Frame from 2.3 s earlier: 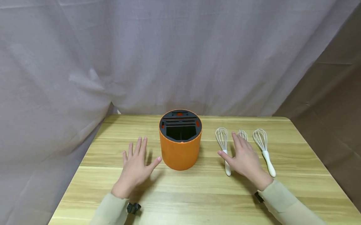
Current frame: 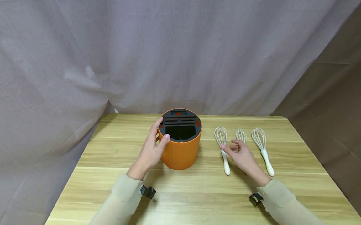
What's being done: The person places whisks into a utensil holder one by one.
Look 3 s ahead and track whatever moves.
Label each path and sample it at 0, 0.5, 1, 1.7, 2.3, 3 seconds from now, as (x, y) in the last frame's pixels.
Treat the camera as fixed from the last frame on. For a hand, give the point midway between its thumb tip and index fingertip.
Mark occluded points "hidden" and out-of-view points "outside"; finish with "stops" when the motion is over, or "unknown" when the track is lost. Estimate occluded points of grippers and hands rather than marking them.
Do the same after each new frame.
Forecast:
white balloon whisk: (223, 148) (223, 148) (223, 148) (224, 149) (226, 137) (233, 117)
right hand: (233, 142) (232, 144) (230, 147) (231, 151) (232, 139) (236, 122)

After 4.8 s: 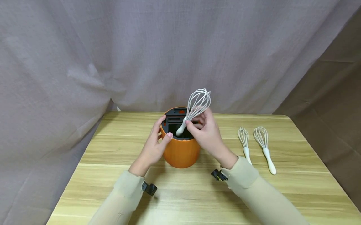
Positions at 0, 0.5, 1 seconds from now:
white balloon whisk: (190, 114) (180, 120) (174, 125)
right hand: (195, 115) (187, 120) (184, 123)

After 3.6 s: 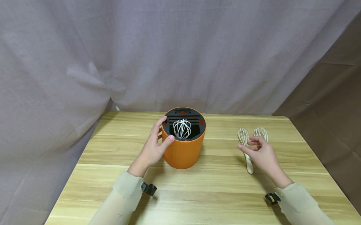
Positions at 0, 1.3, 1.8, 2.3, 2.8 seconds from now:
narrow white whisk: (245, 146) (247, 148) (245, 141) (241, 129) (241, 115)
right hand: (249, 141) (250, 151) (246, 145) (239, 133) (235, 121)

